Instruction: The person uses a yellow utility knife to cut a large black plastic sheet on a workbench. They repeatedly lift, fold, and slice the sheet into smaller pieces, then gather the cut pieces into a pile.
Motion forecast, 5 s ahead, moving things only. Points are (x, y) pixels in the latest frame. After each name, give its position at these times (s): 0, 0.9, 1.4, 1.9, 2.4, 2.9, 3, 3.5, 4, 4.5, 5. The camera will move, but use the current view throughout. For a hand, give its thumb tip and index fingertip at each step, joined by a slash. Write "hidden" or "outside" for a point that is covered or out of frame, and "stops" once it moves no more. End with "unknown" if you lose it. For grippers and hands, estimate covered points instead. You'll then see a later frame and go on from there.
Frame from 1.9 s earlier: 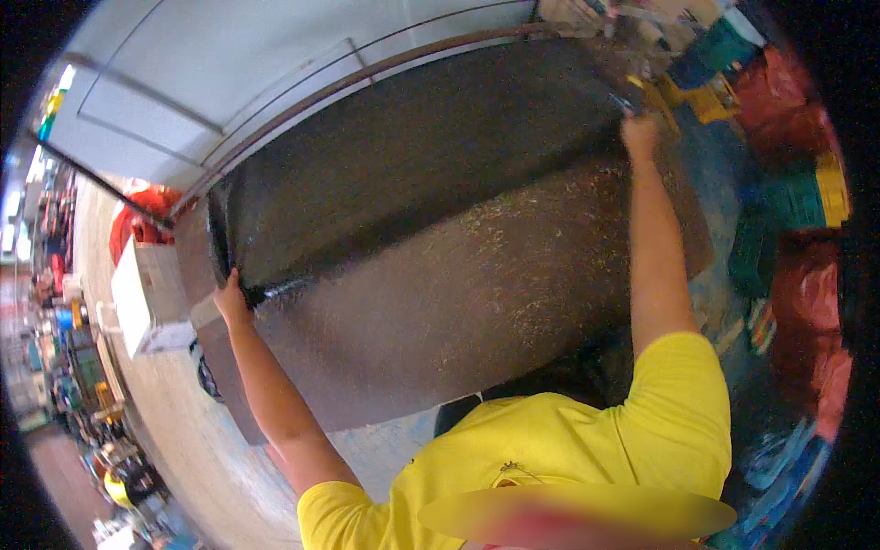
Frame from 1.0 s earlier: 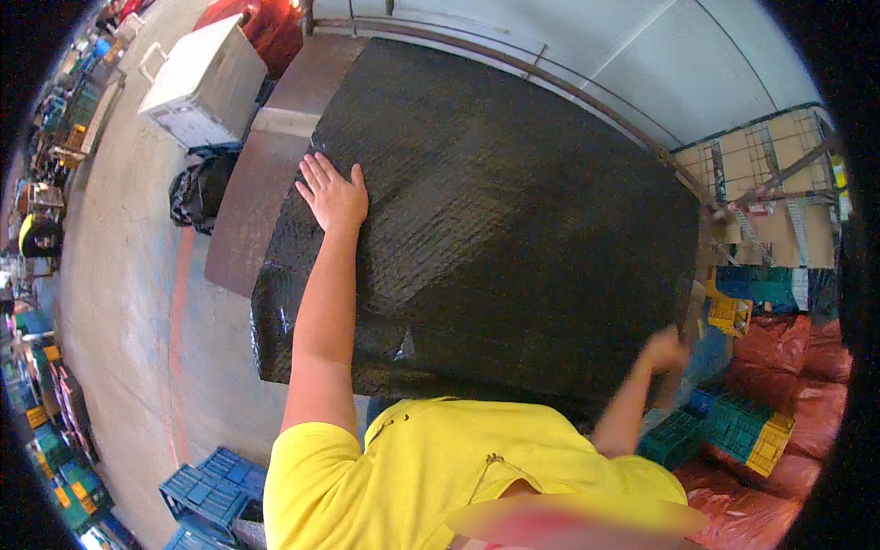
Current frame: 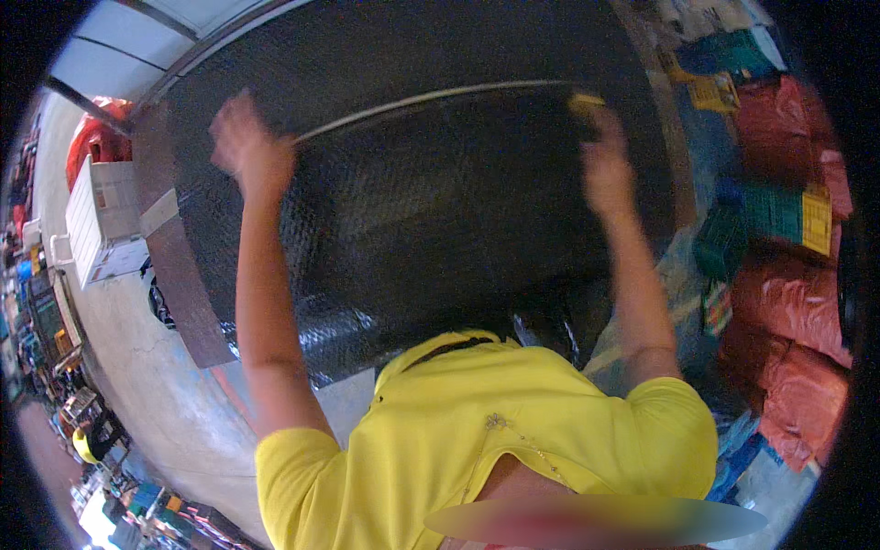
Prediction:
yellow utility knife: (587, 113) (435, 249) (589, 329) (621, 40) (671, 256) (507, 40) (265, 111) (487, 83) (419, 107) (535, 338) (586, 295)
large black plastic sheet: (419, 179) (299, 51) (344, 51) (416, 38) (409, 147) (376, 160) (362, 187) (379, 177) (402, 196) (402, 28) (372, 24)
cut piece of black plastic: hidden (471, 236) (559, 306) (556, 303) hidden hidden hidden hidden hidden hidden hidden
cut piece of black plastic: hidden hidden hidden hidden hidden hidden hidden hidden hidden (439, 228) (476, 270)
left hand: (287, 138)/(248, 106) (274, 85)/(236, 83) (259, 110)/(229, 104) (223, 116)/(210, 127) (261, 350)/(249, 373) (227, 189)/(192, 208) (231, 201)/(195, 218) (230, 216)/(192, 235) (364, 108)/(405, 62) (357, 76)/(344, 42) (261, 98)/(224, 93)
right hand: (594, 149)/(605, 119) (440, 293)/(473, 275) (570, 344)/(579, 348) (626, 56)/(647, 65) (662, 252)/(676, 264) (505, 79)/(512, 69) (307, 117)/(302, 94) (520, 83)/(495, 68) (452, 162)/(441, 121) (520, 358)/(541, 339) (558, 311)/(573, 304)

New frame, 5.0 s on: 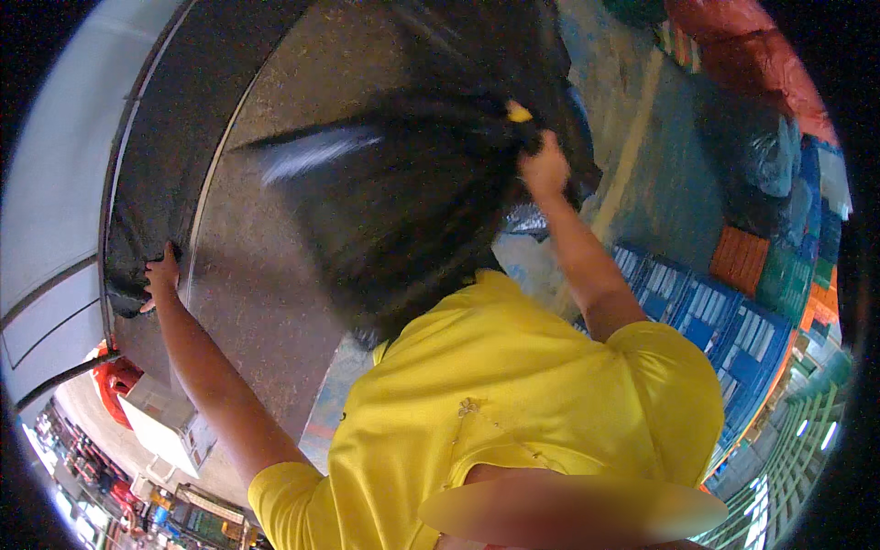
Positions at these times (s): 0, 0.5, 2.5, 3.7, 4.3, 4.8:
yellow utility knife: (524, 124) outside outside (446, 154) outside outside
large black plastic sheet: (179, 124) (219, 108) (294, 168) (178, 157) (227, 106) (219, 165)
cut piece of black plastic: (413, 192) (494, 176) hidden hidden hidden hidden
cut piece of black plastic: hidden hidden hidden (367, 182) (486, 142) (486, 142)
left hand: (167, 243)/(146, 267) (164, 302)/(160, 321) (204, 322)/(191, 354) (174, 233)/(150, 261) (176, 302)/(173, 325) (221, 359)/(228, 362)
right hand: (514, 158)/(522, 141) outside outside (462, 183)/(466, 155) outside outside

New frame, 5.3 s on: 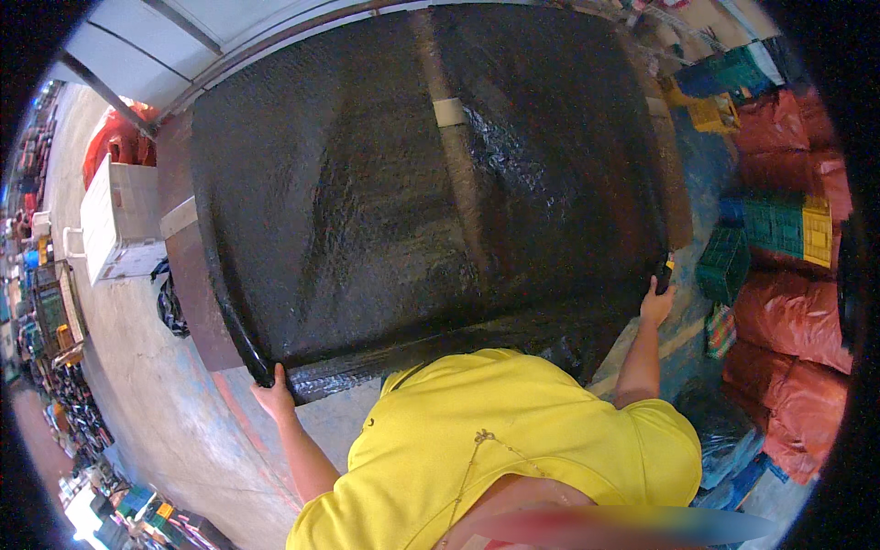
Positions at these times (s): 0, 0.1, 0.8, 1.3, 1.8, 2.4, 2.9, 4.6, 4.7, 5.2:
yellow utility knife: (665, 274) (664, 274) (202, 219) (648, 122) (623, 193) (631, 224) (558, 122) (568, 354) (601, 348) (623, 98)
large black plastic sheet: (406, 199) (402, 205) (365, 260) (339, 182) (363, 193) (394, 182) (419, 169) (449, 91) (447, 85) (383, 77)
bunch of black plastic pieces: (564, 355) (564, 355) (564, 355) (564, 355) (564, 355) (564, 355) (564, 355) (562, 329) (555, 325) (485, 378)
left hand: (279, 363)/(260, 376) (280, 369)/(253, 380) (249, 225)/(215, 231) (243, 232)/(210, 237) (309, 251)/(270, 230) (509, 175)/(509, 135) (507, 192)/(486, 150) (452, 116)/(446, 86) (422, 80)/(408, 51) (209, 163)/(177, 183)
right hand: (654, 274)/(664, 280) (656, 276)/(667, 283) (216, 216)/(212, 209) (662, 134)/(647, 114) (625, 211)/(637, 195) (620, 239)/(630, 226) (582, 132)/(567, 117) (548, 360)/(565, 372) (583, 340)/(591, 361) (625, 113)/(646, 121)

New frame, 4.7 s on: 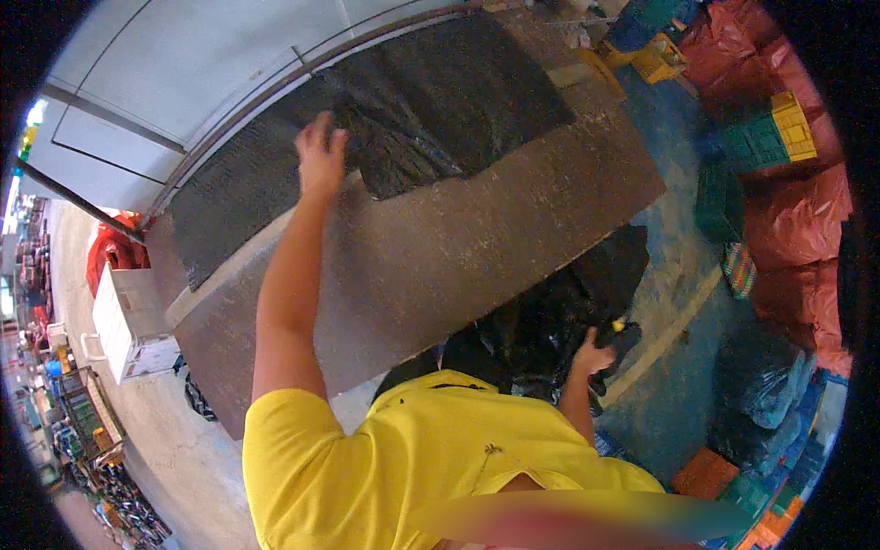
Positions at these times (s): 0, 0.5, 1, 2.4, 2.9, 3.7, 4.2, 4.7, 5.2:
yellow utility knife: (612, 331) (542, 76) (650, 198) (219, 287) (368, 257) (604, 236) (384, 167) (409, 285) (462, 330)
large black plastic sheet: (371, 131) (316, 144) (316, 258) (321, 284) (327, 274) (270, 184) (278, 222) (313, 281) (329, 279)
bunch of black plastic pieces: (550, 323) (470, 404) stops
left hand: (346, 134)/(328, 112) (196, 256)/(173, 279) (252, 413)/(245, 423) (240, 317)/(210, 327) (235, 251)/(210, 234) (191, 273)/(177, 292) (217, 338)/(213, 339) (282, 423)/(280, 423) (324, 434)/(317, 430)
right hand: (591, 329)/(607, 346) (553, 92)/(576, 91) (641, 205)/(657, 212) (232, 281)/(220, 278) (388, 287)/(415, 249) (587, 236)/(606, 242) (399, 181)/(413, 159) (414, 295)/(428, 274) (468, 341)/(479, 324)

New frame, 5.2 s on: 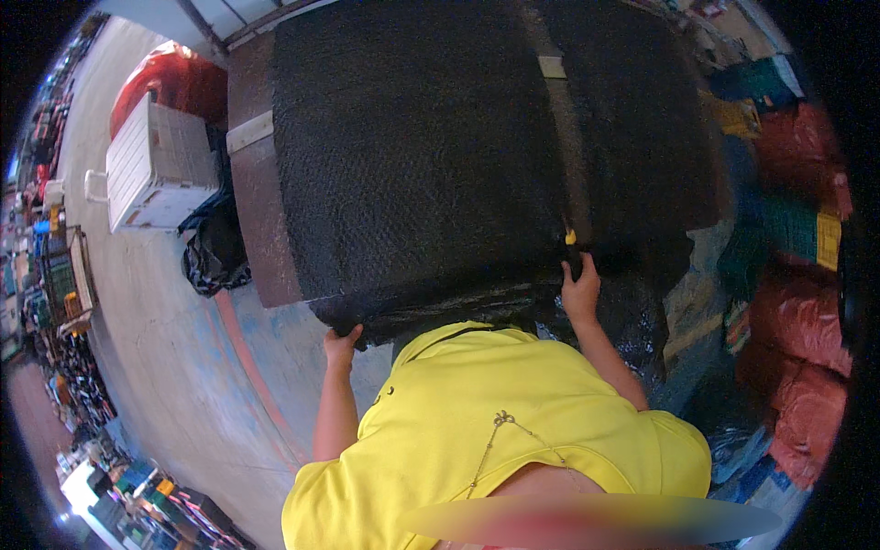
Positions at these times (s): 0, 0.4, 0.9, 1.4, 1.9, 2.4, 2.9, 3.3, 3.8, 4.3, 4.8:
yellow utility knife: (572, 250) (568, 280) (622, 259) (677, 332) (589, 368) (666, 290) (602, 188) (618, 187) stops
large black plastic sheet: (419, 165) (428, 176) (468, 76) stops
bunch of black plastic pieces: (619, 316) (619, 316) (619, 316) (619, 316) (619, 316) (619, 316) (619, 316) (619, 316) (623, 280) (608, 286) (618, 288)
left hand: (361, 327)/(349, 322) (384, 331)/(369, 317) (270, 307)/(254, 312) (450, 199)/(436, 159) (583, 349)/(598, 322) (664, 291)/(660, 265) (639, 188)/(648, 166) (609, 311)/(636, 273) (601, 237)/(605, 199) (560, 291)/(552, 276) (527, 303)/(493, 291)
right hand: (565, 265)/(578, 253) (562, 289)/(573, 277) (610, 259)/(620, 256) (668, 324)/(658, 326) (581, 368)/(585, 367) (554, 433)/(564, 432) (495, 433)/(497, 435) (569, 391)/(560, 406) (607, 299)/(594, 309) (593, 312)/(602, 323) (661, 260)/(678, 259)

